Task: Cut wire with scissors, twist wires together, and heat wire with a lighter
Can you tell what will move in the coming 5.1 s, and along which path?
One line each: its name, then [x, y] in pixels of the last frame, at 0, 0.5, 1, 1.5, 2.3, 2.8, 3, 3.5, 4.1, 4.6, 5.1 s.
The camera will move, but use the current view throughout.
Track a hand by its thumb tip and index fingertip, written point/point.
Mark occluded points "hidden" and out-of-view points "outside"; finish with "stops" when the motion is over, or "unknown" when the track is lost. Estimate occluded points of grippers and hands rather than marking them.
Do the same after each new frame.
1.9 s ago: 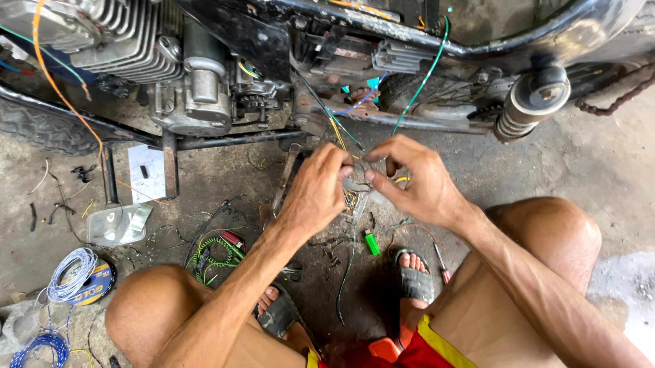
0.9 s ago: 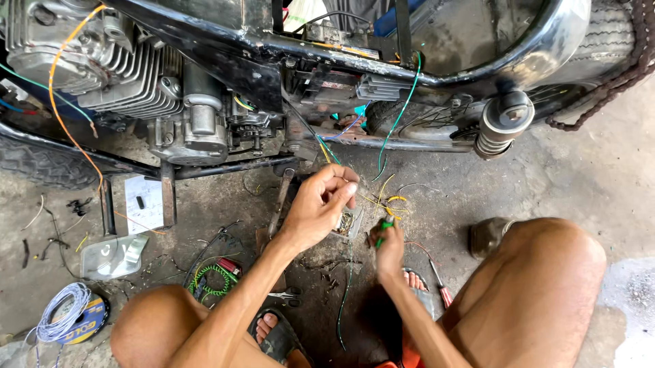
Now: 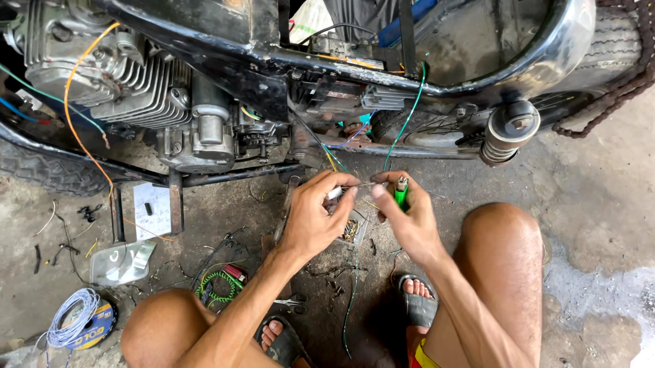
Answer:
green lighter: [401, 192] [381, 213] [378, 215] [379, 215] [380, 216] [381, 216] [400, 197] [395, 209] [396, 220] [376, 221] [381, 219]
left hand: [355, 193]/[362, 184] [360, 195]/[368, 187] [366, 198]/[371, 197] [366, 198]/[371, 199] [367, 199]/[371, 198] [367, 201]/[371, 199] [359, 198]/[364, 198] [362, 201]/[365, 205] [366, 189]/[369, 190] [367, 196]/[368, 197] [366, 196]/[367, 198]
right hand: [370, 194]/[370, 185] [390, 188]/[372, 221] [385, 202]/[371, 227] [385, 202]/[369, 226] [386, 204]/[371, 228] [387, 202]/[371, 225] [399, 200]/[383, 199] [372, 211]/[368, 218] [399, 199]/[384, 220] [381, 201]/[366, 227] [388, 200]/[367, 225]

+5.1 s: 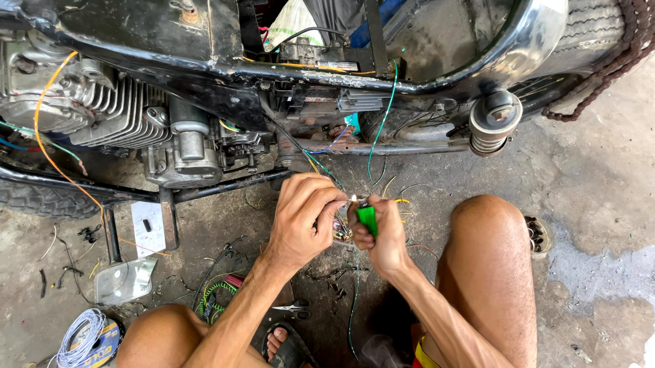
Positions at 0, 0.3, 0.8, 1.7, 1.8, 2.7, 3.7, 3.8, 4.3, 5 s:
green lighter: [366, 218] [378, 203] [390, 211] [361, 223] [361, 223] [382, 215] [383, 209] [393, 206] [380, 241] [401, 206]
yellow and green harness wires: [313, 164] [314, 164] [313, 161] [315, 161] [315, 161] [312, 161] [314, 162] [314, 165] [315, 181] [316, 170]
left hand: [342, 197]/[344, 199] [341, 201]/[343, 204] [355, 203]/[358, 205] [345, 195]/[347, 199] [346, 195]/[347, 199] [348, 200]/[350, 204] [333, 191]/[335, 191] [331, 193]/[334, 190] [338, 236]/[339, 225] [324, 203]/[341, 195]
right hand: [371, 198]/[352, 224] [358, 205]/[351, 211] [366, 218]/[373, 225] [368, 207]/[356, 235] [367, 208]/[354, 236] [358, 221]/[361, 226] [366, 196]/[352, 216] [368, 194]/[361, 207] [350, 232]/[350, 223] [381, 189]/[379, 185]

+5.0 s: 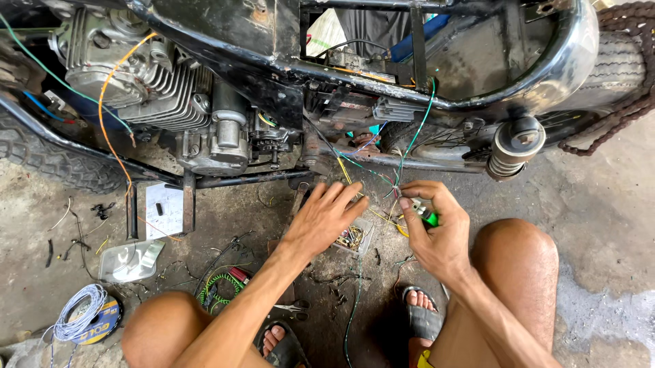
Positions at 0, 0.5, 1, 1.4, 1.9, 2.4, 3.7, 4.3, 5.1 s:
green lighter: [427, 215] [423, 208] [379, 217] [373, 218] [374, 220] [374, 220] [376, 244] [393, 209] [404, 200]
left hand: [348, 205]/[365, 200] [346, 203]/[361, 195] [349, 194]/[368, 188] [352, 195]/[368, 174] [354, 196]/[368, 172] [354, 197]/[369, 174] [320, 179]/[344, 178] [336, 193]/[356, 193] [336, 194]/[343, 192]
right hand: [409, 196]/[408, 192] [393, 204]/[394, 192] [377, 198]/[381, 226] [375, 202]/[372, 228] [376, 202]/[373, 228] [375, 203]/[372, 228] [351, 253]/[358, 257] [371, 202]/[365, 208] [380, 192]/[385, 219]

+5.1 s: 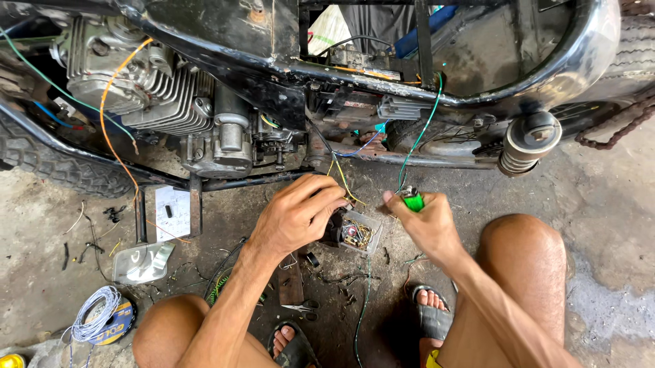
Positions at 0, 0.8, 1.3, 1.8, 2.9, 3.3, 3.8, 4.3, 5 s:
green lighter: [412, 201] [381, 186] [397, 191] [438, 208] [409, 208] [404, 215] [406, 214] [407, 209] [399, 206]
yellow and green harness wires: [341, 176] [343, 175] [351, 173] stops
long green wire: [423, 133] [423, 133] [414, 123] [438, 136] [405, 129] [408, 131] [405, 131] [402, 133] [418, 131]
left hand: [342, 197]/[349, 196] [333, 193]/[342, 192] [370, 231]/[368, 215] [368, 213]/[364, 208] [341, 199]/[359, 177] [360, 204]/[363, 185] [360, 199]/[367, 190] [359, 199]/[366, 193] [358, 202]/[367, 198]
right hand: [387, 194]/[393, 221] [358, 187]/[357, 190] [367, 187]/[368, 197] [415, 186]/[415, 191] [374, 204]/[376, 197] [376, 215]/[374, 207] [373, 214]/[374, 209] [374, 212]/[374, 207] [371, 206]/[373, 204]

